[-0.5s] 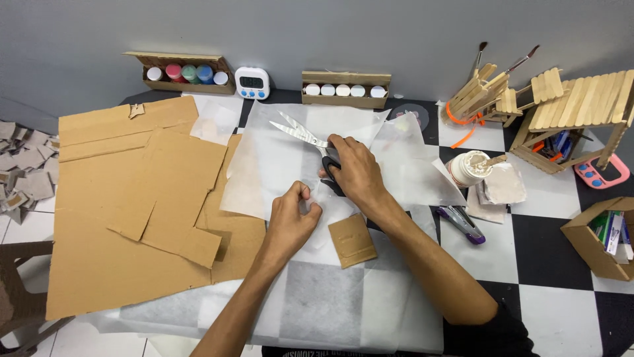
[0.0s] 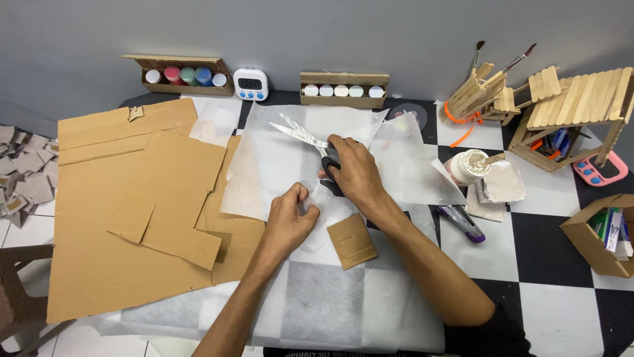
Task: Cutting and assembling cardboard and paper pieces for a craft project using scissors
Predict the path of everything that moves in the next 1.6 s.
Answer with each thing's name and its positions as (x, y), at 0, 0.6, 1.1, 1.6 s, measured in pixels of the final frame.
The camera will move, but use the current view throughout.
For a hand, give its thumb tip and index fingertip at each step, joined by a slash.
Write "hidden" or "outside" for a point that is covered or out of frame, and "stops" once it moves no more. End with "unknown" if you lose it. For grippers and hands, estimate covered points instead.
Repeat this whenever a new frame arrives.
black-handled scissors: (319, 145) (323, 145) (361, 141) (378, 161)
small square of white paper: (325, 213) (327, 219) (350, 183) (337, 160)
large translucent white paper sheet: (307, 159) (309, 159) (363, 132) (373, 136)
left hand: (311, 208)/(304, 206) (313, 214)/(304, 206) (329, 180)/(331, 170) (322, 168)/(326, 165)
right hand: (332, 169)/(330, 142) (331, 169)/(332, 142) (359, 170)/(365, 134) (374, 187)/(379, 156)

